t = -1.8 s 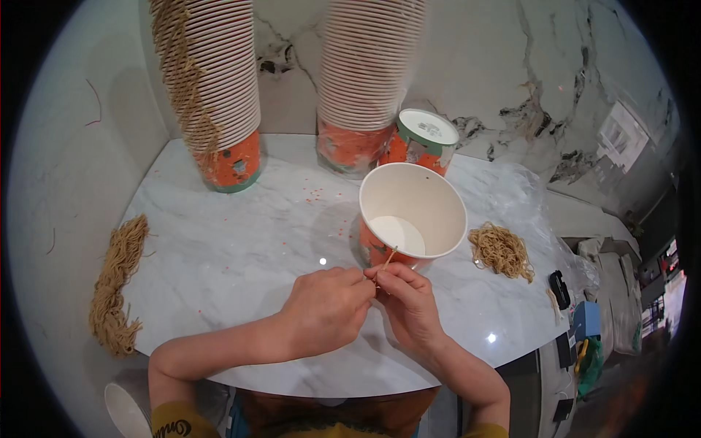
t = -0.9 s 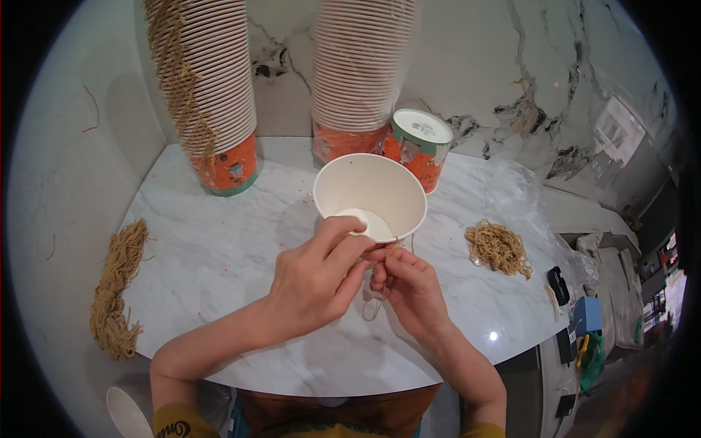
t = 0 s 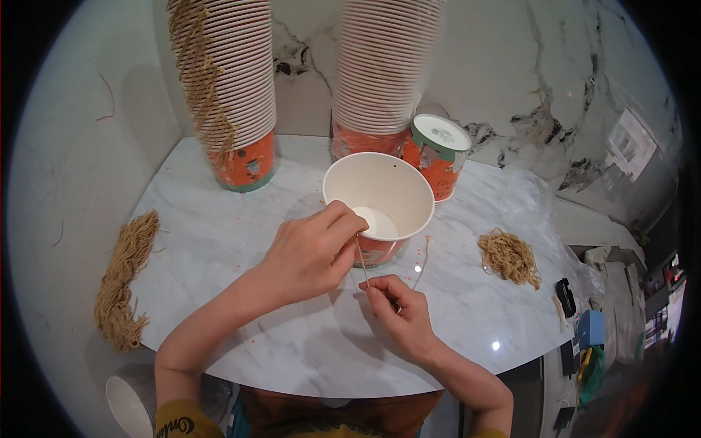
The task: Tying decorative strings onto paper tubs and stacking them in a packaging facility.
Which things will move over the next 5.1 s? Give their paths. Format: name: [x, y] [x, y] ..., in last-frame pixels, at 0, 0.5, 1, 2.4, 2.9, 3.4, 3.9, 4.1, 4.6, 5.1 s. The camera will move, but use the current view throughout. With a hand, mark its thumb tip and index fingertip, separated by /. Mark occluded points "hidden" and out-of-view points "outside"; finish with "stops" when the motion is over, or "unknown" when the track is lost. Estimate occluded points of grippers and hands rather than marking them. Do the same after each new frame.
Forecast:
orange paper tub: [377, 207] [378, 208] [379, 207] [390, 216] [361, 212] [357, 211] [346, 198] stops
piece of jute string: [367, 281] [364, 283] [364, 285] [390, 226] [395, 217] [401, 223] [397, 221] [402, 214] [410, 213] [401, 218]
left hand: [342, 247]/[358, 228] [348, 238]/[358, 229] [340, 237]/[357, 217] [374, 267]/[372, 252] [312, 194]/[312, 190] [349, 268]/[347, 253] [376, 259]/[372, 241] [408, 300]/[405, 271] [364, 276]/[360, 276] [371, 282]/[367, 282]
right hand: [371, 294]/[364, 288] [369, 298]/[361, 292] [362, 305]/[357, 294] [419, 259]/[417, 248] [413, 259]/[417, 231] [398, 263]/[392, 257] [423, 252]/[406, 267] [439, 248]/[423, 262] [441, 245]/[426, 255] [397, 277]/[395, 249]

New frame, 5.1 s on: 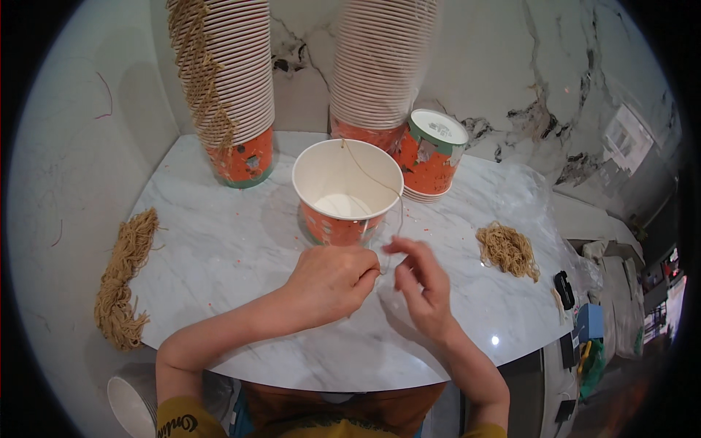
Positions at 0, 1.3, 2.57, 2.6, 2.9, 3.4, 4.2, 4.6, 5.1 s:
orange paper tub: [345, 192] [347, 189] [341, 200] [341, 199] [338, 207] [340, 211] [345, 208] [352, 194] [378, 188]
piece of jute string: [401, 210] [397, 196] [389, 188] [389, 187] [389, 196] [391, 202] [399, 203] [406, 208] [407, 206]
left hand: [372, 274]/[368, 274] [334, 226]/[343, 214] [362, 244]/[370, 228] [362, 243]/[369, 227] [354, 236]/[362, 239] [354, 247]/[356, 246] [338, 217]/[339, 212] [332, 262]/[339, 257] [343, 256]/[343, 252]
right hand: [397, 270]/[395, 241] [375, 245]/[378, 251] [374, 243]/[378, 245] [373, 243]/[377, 245] [370, 250]/[373, 254] [368, 255]/[371, 258] [388, 257]/[393, 254] [389, 263]/[393, 260] [378, 256]/[383, 251]

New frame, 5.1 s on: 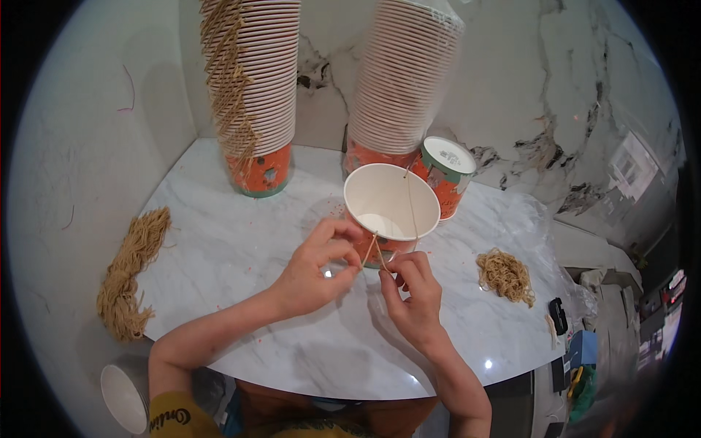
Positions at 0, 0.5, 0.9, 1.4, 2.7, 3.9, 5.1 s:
piece of jute string: [415, 230] [409, 236] [410, 237] [412, 238] [410, 244] [387, 246] [375, 233]
left hand: [352, 272]/[352, 268] [362, 285]/[362, 281] [378, 260]/[378, 257] [375, 263]/[374, 262] [377, 275]/[379, 272] [369, 263]/[369, 266] [340, 272]/[340, 266]
right hand: [384, 274]/[389, 269] [372, 277]/[378, 273] [378, 276]/[380, 271] [385, 280]/[388, 271] [386, 279]/[386, 268] [378, 285]/[381, 281] [366, 273]/[355, 258]

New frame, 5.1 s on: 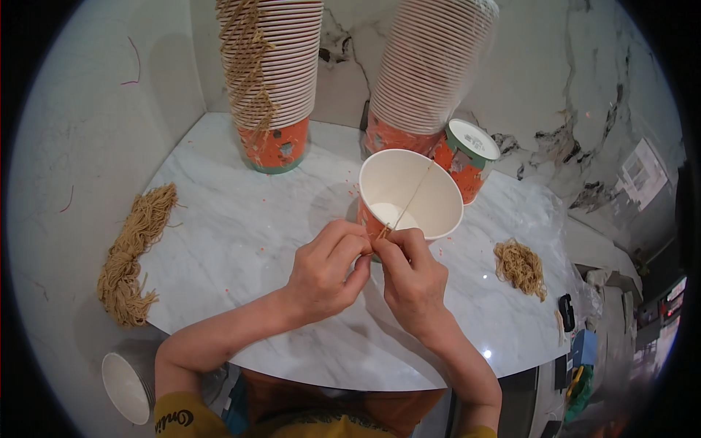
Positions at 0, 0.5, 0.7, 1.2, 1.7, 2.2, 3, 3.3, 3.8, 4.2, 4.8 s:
left hand: [362, 257]/[364, 250] [366, 253]/[363, 245] [368, 251]/[363, 243] [368, 255]/[367, 244] [367, 256]/[368, 245] [367, 260]/[370, 246] [363, 257]/[369, 247] [366, 256]/[372, 245] [373, 246]/[371, 249] [367, 241]/[365, 247] [364, 237]/[364, 244]
right hand: [389, 258]/[380, 242] [384, 256]/[378, 243] [388, 258]/[394, 244] [386, 263]/[387, 253] [388, 261]/[388, 252] [379, 262]/[386, 256] [386, 260]/[385, 264] [377, 264]/[377, 269] [369, 269]/[376, 269] [382, 264]/[381, 256] [390, 264]/[387, 251]

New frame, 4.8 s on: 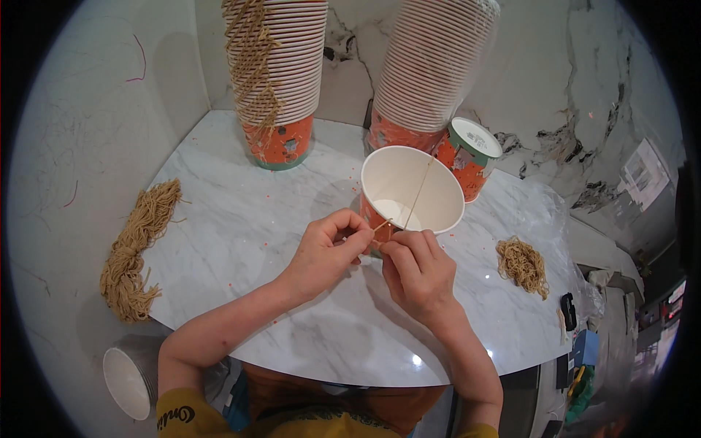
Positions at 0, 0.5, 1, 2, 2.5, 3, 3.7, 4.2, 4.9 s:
piece of jute string: [407, 220] [409, 220] [416, 218] [407, 215] [414, 222] [413, 225] [417, 226] [419, 225] [423, 226]
left hand: [367, 232]/[367, 238] [370, 228]/[374, 235] [384, 228]/[387, 230] [388, 241]/[385, 235] [382, 237]/[378, 231] [377, 234]/[374, 228] [373, 228]/[370, 222] [374, 232]/[370, 225] [368, 230]/[367, 220]
right hand: [393, 258]/[390, 245] [392, 259]/[391, 248] [416, 257]/[421, 238] [394, 256]/[403, 250] [397, 255]/[404, 252] [395, 256]/[400, 251] [402, 258]/[404, 255] [402, 254]/[406, 252] [400, 256]/[404, 248]

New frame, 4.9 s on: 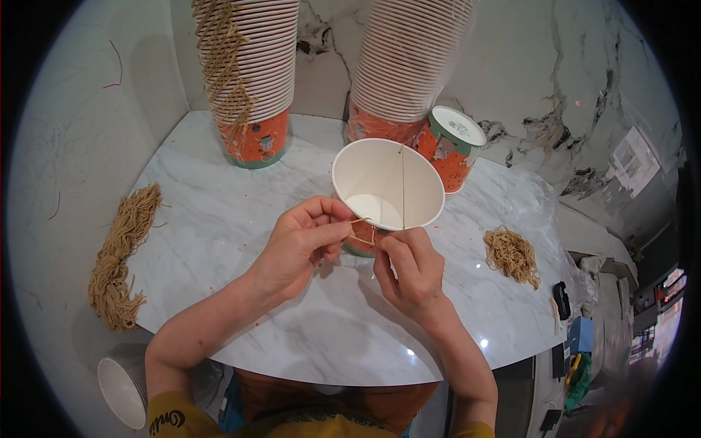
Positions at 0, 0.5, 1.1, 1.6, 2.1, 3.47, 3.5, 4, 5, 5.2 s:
orange paper tub: [386, 194] [385, 195] [385, 196] [393, 197] [394, 199] [395, 203] [394, 203] [399, 206] stops
piece of jute string: [403, 220] [402, 222] [401, 224] [408, 224] [410, 226] [425, 230] [425, 230] [429, 235] stops
left hand: [345, 226]/[344, 216] [344, 215]/[342, 207] [364, 252]/[368, 260] [370, 251]/[365, 255] [366, 247]/[362, 251] [370, 265]/[375, 258] [370, 266]/[375, 258] [371, 263]/[372, 260] [371, 261]/[375, 265] [376, 255]/[380, 261]
right hand: [381, 252]/[384, 243] [383, 257]/[389, 239] [387, 264]/[384, 252] [387, 264]/[383, 247] [395, 266]/[388, 251] [382, 273]/[380, 257] [382, 273]/[380, 257] [382, 279]/[377, 263] [381, 282]/[378, 270] [382, 282]/[378, 269]

